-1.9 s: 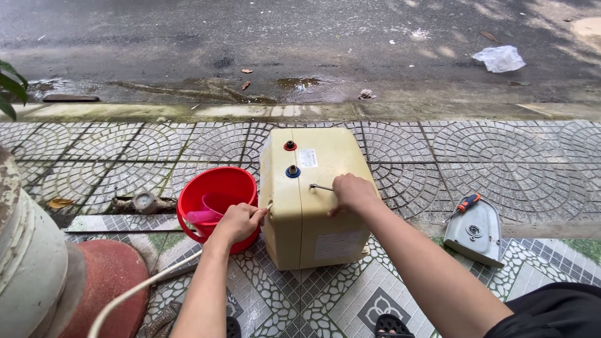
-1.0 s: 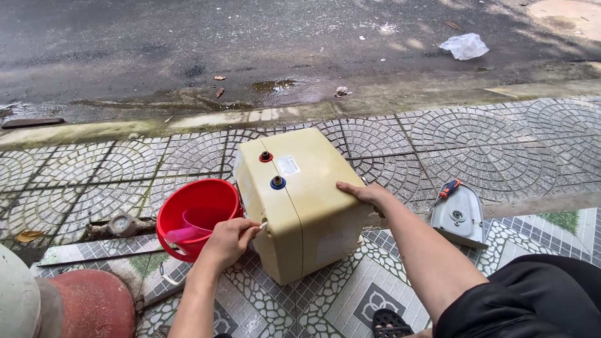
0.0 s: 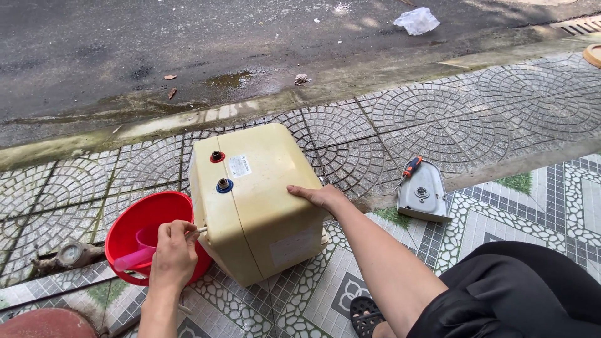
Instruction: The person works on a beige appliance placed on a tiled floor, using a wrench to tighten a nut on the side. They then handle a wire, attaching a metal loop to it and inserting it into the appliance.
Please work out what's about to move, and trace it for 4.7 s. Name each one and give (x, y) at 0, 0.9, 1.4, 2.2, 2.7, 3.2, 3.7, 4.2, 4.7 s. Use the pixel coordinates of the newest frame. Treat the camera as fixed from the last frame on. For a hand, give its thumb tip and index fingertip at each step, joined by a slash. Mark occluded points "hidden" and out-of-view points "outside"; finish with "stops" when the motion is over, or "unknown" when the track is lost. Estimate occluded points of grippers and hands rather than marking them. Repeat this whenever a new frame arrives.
white cable with green-yellow wire: (178, 246) (143, 271) (97, 294) (147, 256) (105, 243) (126, 270) (131, 276) (176, 299) (143, 238)
left hand: (193, 233)/(192, 230) (195, 233)/(194, 237) (201, 240)/(205, 244) (204, 241)/(200, 236) (199, 238)/(198, 242) (199, 228)/(198, 229) (187, 231)/(199, 231) (201, 234)/(205, 228) (149, 237)/(152, 230)

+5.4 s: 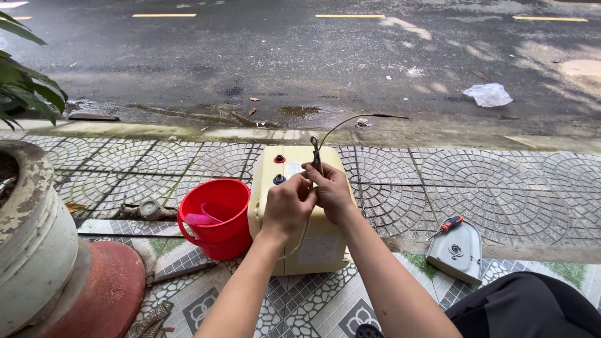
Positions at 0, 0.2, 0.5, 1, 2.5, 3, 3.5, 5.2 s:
metal combination wrench: (318, 167) (328, 173) (316, 179) (312, 181) (304, 172) (306, 173) (302, 176) hidden
white cable with green-yellow wire: (312, 186) (323, 189) (314, 184) (282, 189) (296, 179) (295, 182) (292, 182) (287, 187)
left hand: (315, 193)/(310, 188) (318, 190)/(314, 194) (311, 171)/(306, 172) (275, 172)/(280, 179) (295, 174)/(296, 167) (294, 173)/(288, 165) (294, 172)/(291, 164) (286, 177)/(286, 174)
right hand: (307, 165)/(303, 168) (320, 172)/(314, 179) (310, 181)/(305, 192) (290, 182)/(293, 184) (297, 169)/(293, 184) (298, 170)/(292, 187) (297, 171)/(291, 190) unknown

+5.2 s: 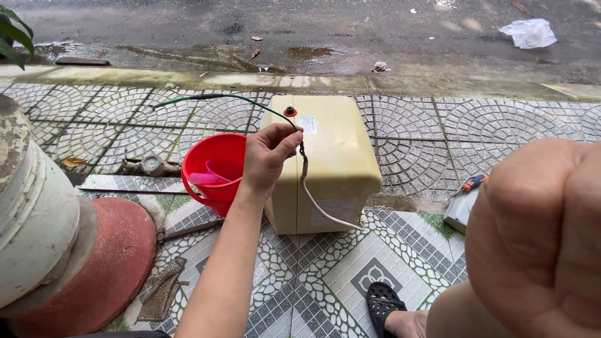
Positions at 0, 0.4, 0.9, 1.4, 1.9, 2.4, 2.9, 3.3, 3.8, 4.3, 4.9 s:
metal combination wrench: hidden (435, 76) (314, 135) (315, 143) (316, 147) (317, 142) (315, 142) (310, 142) (313, 144) (312, 142) (305, 142)

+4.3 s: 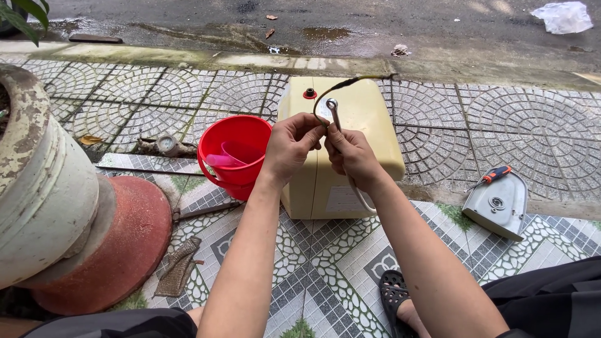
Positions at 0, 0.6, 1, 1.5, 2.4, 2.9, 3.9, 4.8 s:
metal combination wrench: (338, 129) (330, 128) (334, 127) (332, 122) (336, 129) (339, 130) (342, 158) (340, 160)
left hand: (327, 126)/(329, 122) (323, 122)/(323, 121) (321, 123)/(324, 118) (317, 120)/(325, 114) (323, 130)/(322, 129) (302, 116)/(304, 116) (313, 126)/(312, 117) (310, 126)/(316, 121)
right hand: (332, 122)/(331, 152) (321, 123)/(321, 151) (325, 123)/(319, 149) (325, 120)/(317, 146) (325, 131)/(328, 146) (329, 120)/(324, 120) (320, 127)/(317, 147) (321, 128)/(320, 152)

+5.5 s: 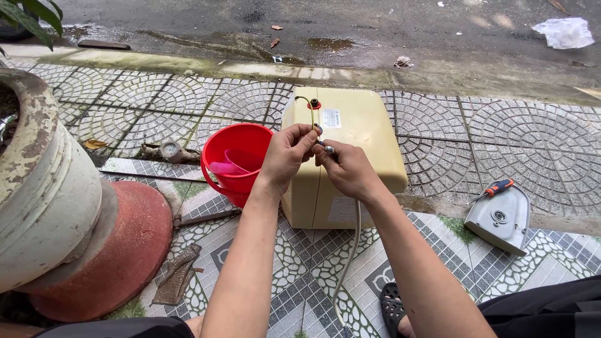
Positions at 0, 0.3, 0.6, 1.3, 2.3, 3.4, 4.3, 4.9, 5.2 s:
metal combination wrench: (333, 155) (345, 171) (342, 181) (344, 176) (346, 159) (409, 197) stops
white cable with green-yellow wire: (319, 143) (329, 147) (330, 152) (331, 146) (330, 145) (239, 189) (265, 192) stops
left hand: (317, 131)/(321, 132) (323, 145)/(328, 134) (330, 151)/(332, 138) (335, 139)/(327, 142) (289, 115)/(306, 118) (261, 169)/(269, 164) (281, 162)/(289, 158) stops
right hand: (315, 143)/(320, 165) (334, 141)/(334, 171) (337, 136)/(341, 169) (339, 136)/(341, 165) (336, 142)/(319, 164) (379, 164)/(403, 160) stops

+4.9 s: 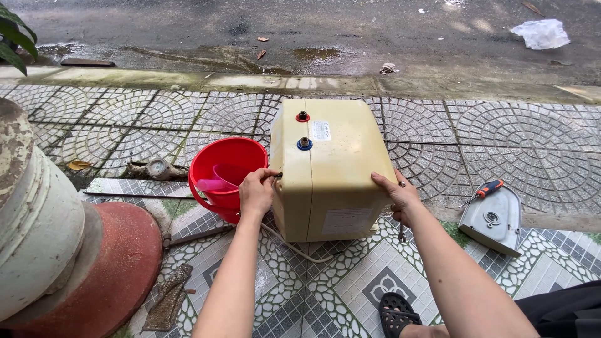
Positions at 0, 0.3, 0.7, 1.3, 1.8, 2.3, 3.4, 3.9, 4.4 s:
left hand: (270, 178)/(276, 174) (271, 181)/(277, 176) (274, 179)/(280, 175) (274, 182)/(278, 173) (270, 185)/(268, 179) (266, 187)/(272, 179) (270, 187)/(279, 176) (269, 196)/(271, 181) (267, 206)/(270, 201)

